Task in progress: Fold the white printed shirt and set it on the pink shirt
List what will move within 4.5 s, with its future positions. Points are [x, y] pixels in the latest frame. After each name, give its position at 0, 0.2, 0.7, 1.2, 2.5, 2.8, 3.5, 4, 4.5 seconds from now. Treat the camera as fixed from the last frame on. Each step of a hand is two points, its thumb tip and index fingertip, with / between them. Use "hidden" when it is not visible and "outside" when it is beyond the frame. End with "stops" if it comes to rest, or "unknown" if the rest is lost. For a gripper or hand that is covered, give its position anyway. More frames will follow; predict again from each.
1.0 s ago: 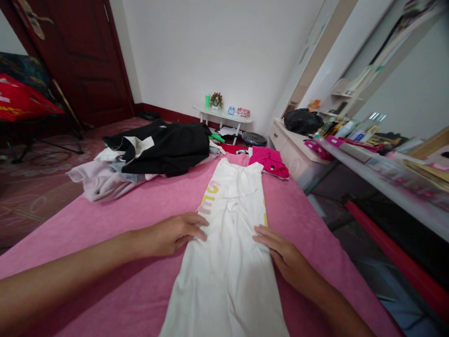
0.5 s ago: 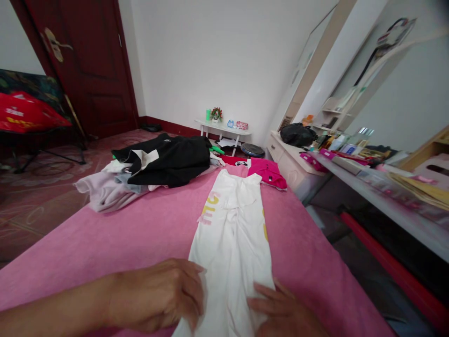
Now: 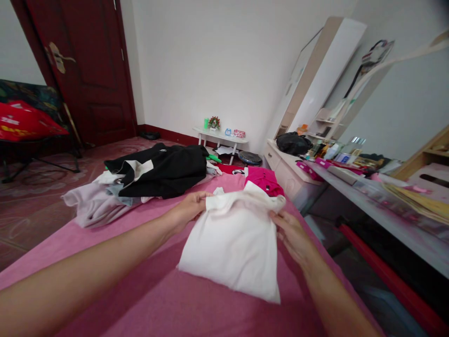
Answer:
white printed shirt: [235, 243] [232, 230] [234, 231] [233, 228] [233, 239] [233, 239] [242, 186] [235, 219] [233, 222]
left hand: [219, 205]/[217, 205] [212, 205]/[206, 201] [219, 204]/[221, 194] [218, 200]/[215, 188] [241, 235]/[248, 218] [235, 210]/[235, 201] [233, 165]/[230, 152] [227, 201]/[227, 203] [215, 207]/[204, 205]
right hand: [269, 220]/[264, 216] [260, 220]/[262, 215] [255, 207]/[254, 202] [257, 207]/[258, 201] [239, 226]/[240, 208] [240, 210]/[242, 200] [275, 178]/[279, 174] [261, 212]/[258, 212] [251, 215]/[259, 219]

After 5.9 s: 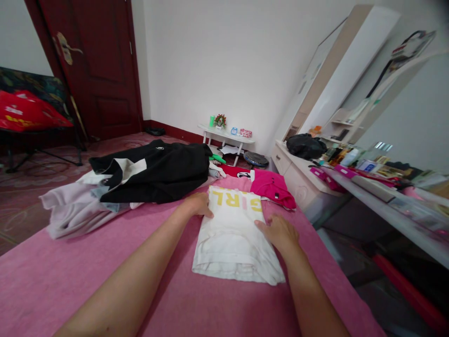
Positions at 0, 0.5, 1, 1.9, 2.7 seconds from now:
white printed shirt: [235, 236] [239, 238] [251, 221] hidden [269, 178]
left hand: [211, 217]/[205, 213] [256, 203]/[260, 214] [225, 203]/[227, 206] [227, 208]/[229, 211] [226, 208]/[229, 211]
right hand: [258, 221]/[265, 224] [239, 214]/[246, 205] [263, 211]/[267, 197] unknown

